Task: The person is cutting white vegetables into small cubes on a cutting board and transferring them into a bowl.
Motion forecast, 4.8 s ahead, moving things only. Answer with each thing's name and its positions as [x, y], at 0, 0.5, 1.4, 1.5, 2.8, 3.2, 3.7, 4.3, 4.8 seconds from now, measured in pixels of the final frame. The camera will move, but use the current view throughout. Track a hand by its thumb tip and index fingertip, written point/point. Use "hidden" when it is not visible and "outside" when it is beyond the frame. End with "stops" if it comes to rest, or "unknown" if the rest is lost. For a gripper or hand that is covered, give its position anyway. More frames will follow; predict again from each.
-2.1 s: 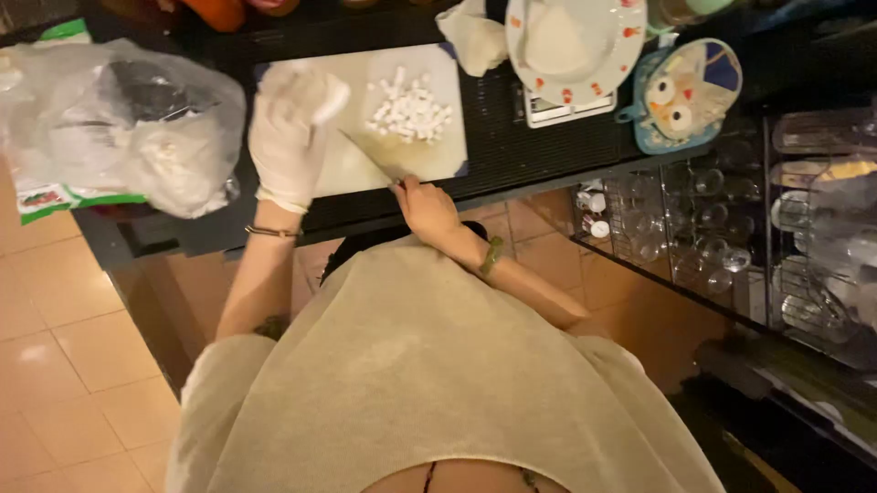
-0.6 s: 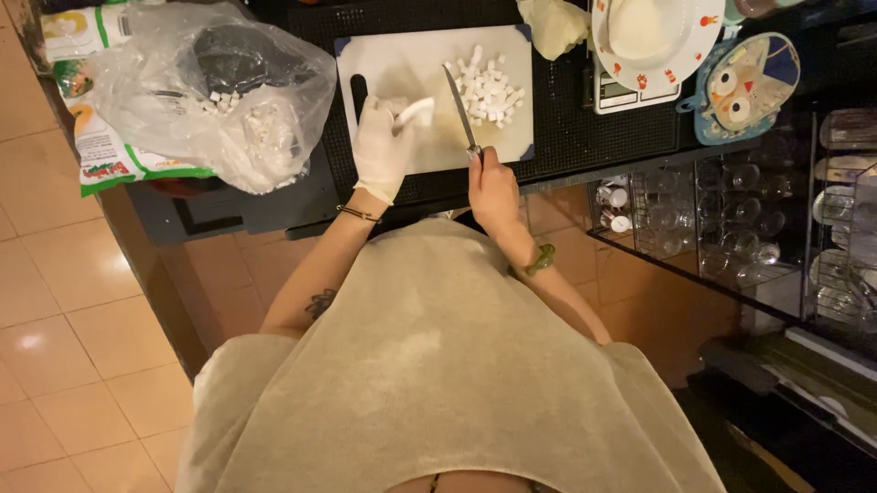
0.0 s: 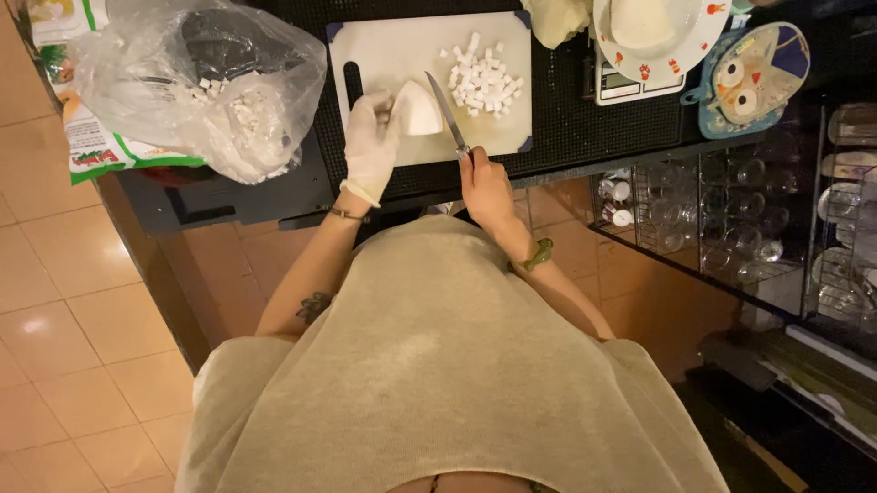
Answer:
small kitchen knife: [449, 119] [444, 120] [437, 115] [436, 116] [431, 114] [428, 108] [427, 111] [427, 113] [431, 117]
left hand: [401, 114]/[388, 93] [421, 127]/[404, 96] [408, 114]/[381, 88] [407, 114]/[389, 84] [410, 112]/[395, 109] [408, 108]/[395, 105] [414, 139]/[411, 122] [419, 144]/[415, 122] [423, 147]/[411, 123]
right hand: [463, 155]/[471, 162] [460, 152]/[469, 160] [451, 149]/[461, 157] [452, 149]/[461, 157] [440, 139]/[458, 153] [438, 130]/[455, 142] [438, 136]/[456, 147] [439, 142]/[458, 151] [443, 144]/[463, 153]

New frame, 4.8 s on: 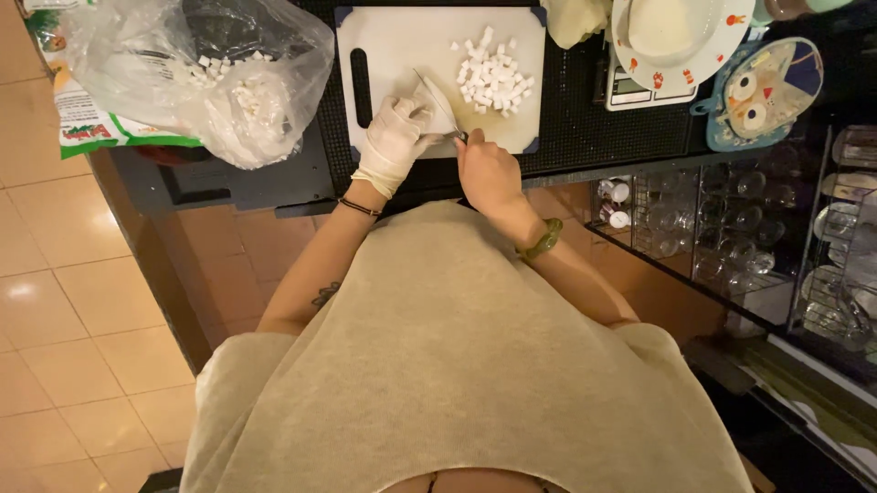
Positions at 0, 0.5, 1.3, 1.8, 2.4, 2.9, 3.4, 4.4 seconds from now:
small kitchen knife: [445, 112] [451, 119] [458, 132] [445, 121] [447, 119] [454, 124] [451, 126] [455, 111]
white vegetable wedge: [433, 108] [432, 108] [417, 100] [420, 104] [422, 105] [436, 108] [436, 109] [421, 111]
left hand: [435, 142]/[425, 117] [434, 139]/[429, 117] [419, 132]/[413, 107] [421, 130]/[404, 99] [426, 132]/[411, 102] [432, 132]/[441, 74] [429, 141]/[439, 77] [428, 140]/[393, 83]
right hand: [456, 141]/[475, 151] [462, 147]/[480, 156] [473, 161]/[488, 167] [455, 147]/[473, 154] [455, 144]/[474, 150] [455, 143]/[474, 154] [453, 141]/[474, 149] [469, 142]/[482, 156]

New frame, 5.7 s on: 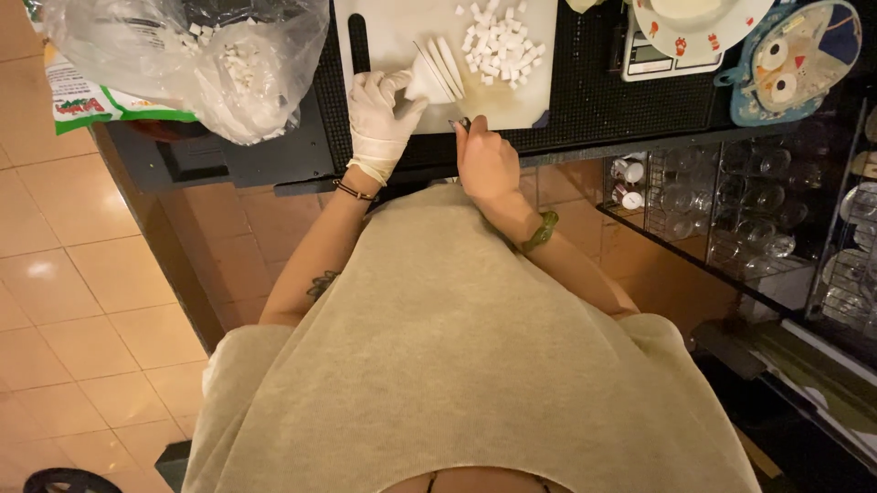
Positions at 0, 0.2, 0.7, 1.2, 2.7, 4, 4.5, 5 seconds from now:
small kitchen knife: [448, 93] [448, 93] [445, 95] [476, 78] [449, 104] [434, 85] [442, 85] [451, 100]
left hand: [424, 102]/[404, 79] [425, 100]/[403, 75] [424, 99]/[404, 72] [400, 109]/[397, 101] [422, 105]/[418, 84] [420, 107]/[414, 78] [424, 114]/[433, 87] [431, 112]/[435, 95]
right hand: [454, 126]/[475, 138] [454, 124]/[474, 134] [457, 125]/[475, 133] [486, 121]/[491, 126] [459, 131]/[478, 140] [450, 112]/[468, 124] [455, 117]/[473, 132] [461, 135]/[479, 149]

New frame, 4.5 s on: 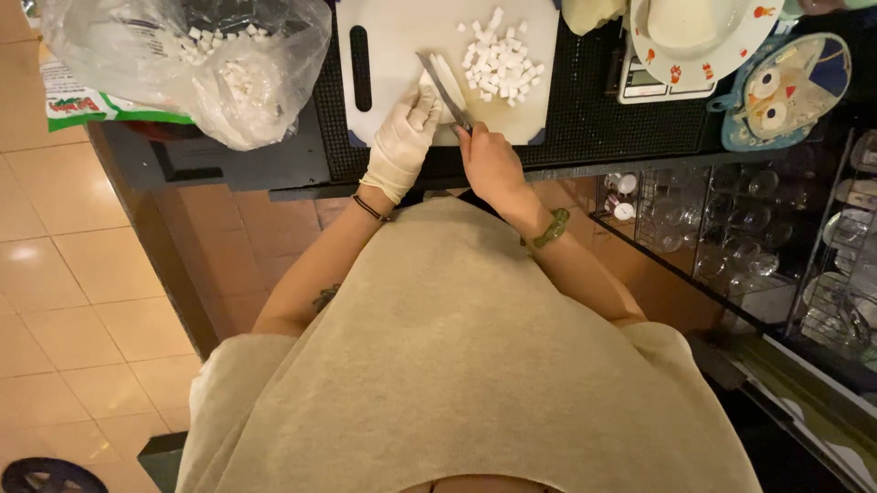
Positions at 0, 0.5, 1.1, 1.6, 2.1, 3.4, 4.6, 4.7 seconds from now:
small kitchen knife: [447, 97] [454, 111] [455, 121] [454, 123] [467, 104] [444, 97] [445, 97] [449, 105]
white vegetable wedge: [433, 97] [436, 100] [425, 92] [419, 83] [425, 90] stops
left hand: [427, 125]/[437, 99] [434, 124]/[439, 107] [420, 114]/[426, 93] [393, 76]/[397, 85] [383, 86]/[382, 82] [431, 114]/[429, 93] [418, 111]/[423, 92] [416, 112]/[422, 91]
right hand: [459, 129]/[475, 144] [464, 147]/[480, 161] [468, 154]/[487, 160] [474, 149]/[496, 140] [479, 146]/[486, 152] [458, 138]/[470, 148] [454, 129]/[469, 143] [456, 140]/[474, 154]

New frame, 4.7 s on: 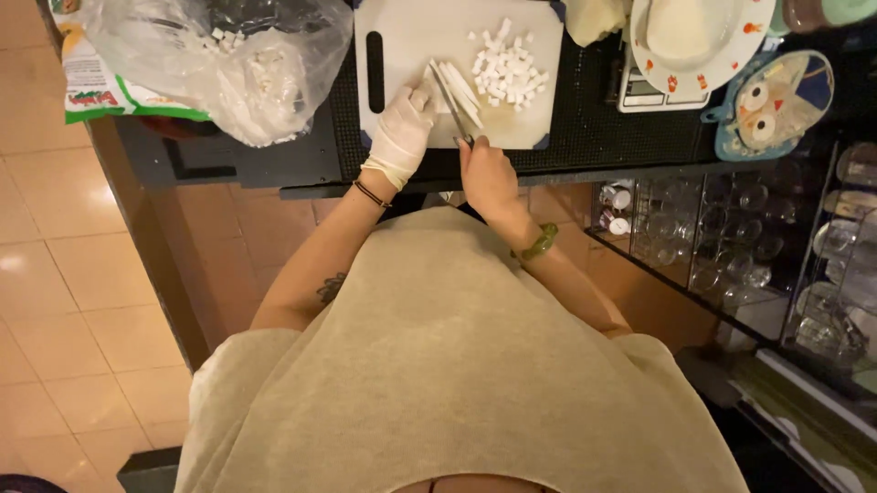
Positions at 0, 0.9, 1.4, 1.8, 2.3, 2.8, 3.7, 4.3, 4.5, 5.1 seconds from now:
small kitchen knife: [454, 110] [457, 122] [454, 92] [447, 102] [450, 114] [449, 123] [445, 106] [450, 122] [455, 130] [446, 105]
left hand: [423, 114]/[429, 95] [474, 63]/outside [402, 90]/[396, 76] [423, 91]/[416, 81] [433, 61]/[427, 38] [492, 46]/outside [428, 97]/[418, 90] [442, 56]/[427, 24] [485, 59]/outside [430, 113]/[418, 101]
right hand: [459, 142]/[476, 156] [454, 134]/[473, 143] [467, 127]/[475, 135] [457, 133]/[472, 146] [454, 135]/[470, 149] [449, 135]/[467, 147] [454, 136]/[470, 154] [454, 141]/[469, 158] [454, 142]/[470, 158] [459, 135]/[469, 148]

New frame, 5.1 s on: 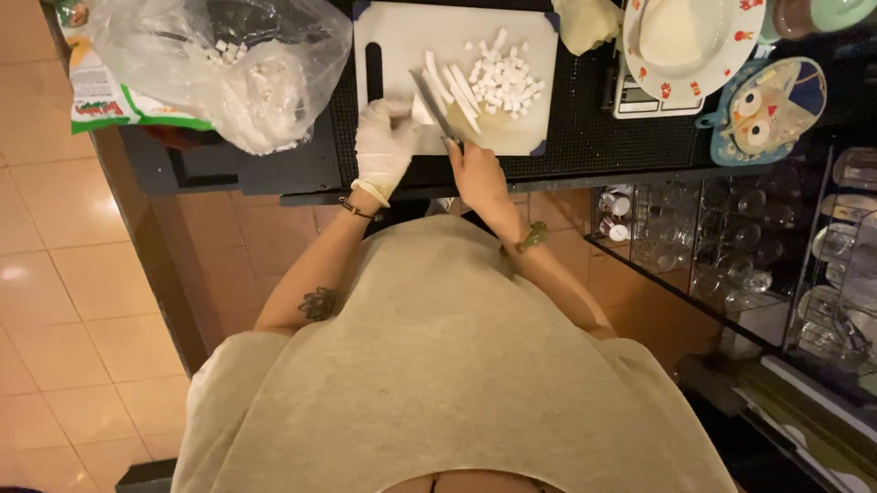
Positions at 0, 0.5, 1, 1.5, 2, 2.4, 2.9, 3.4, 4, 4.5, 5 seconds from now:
small kitchen knife: [437, 114] [433, 121] [441, 141] [434, 114] [429, 121] [428, 120] [433, 130] [442, 114] [431, 119] stops
left hand: [421, 121]/[409, 110] [394, 107]/[394, 95] [469, 80]/[461, 15] [403, 126]/[396, 114] [415, 122]/[399, 113] [415, 124]/[404, 116] [415, 128]/[407, 122] [422, 107]/[404, 99] [410, 125]/[399, 118] [421, 123]/[411, 118] [422, 122]/[412, 117]

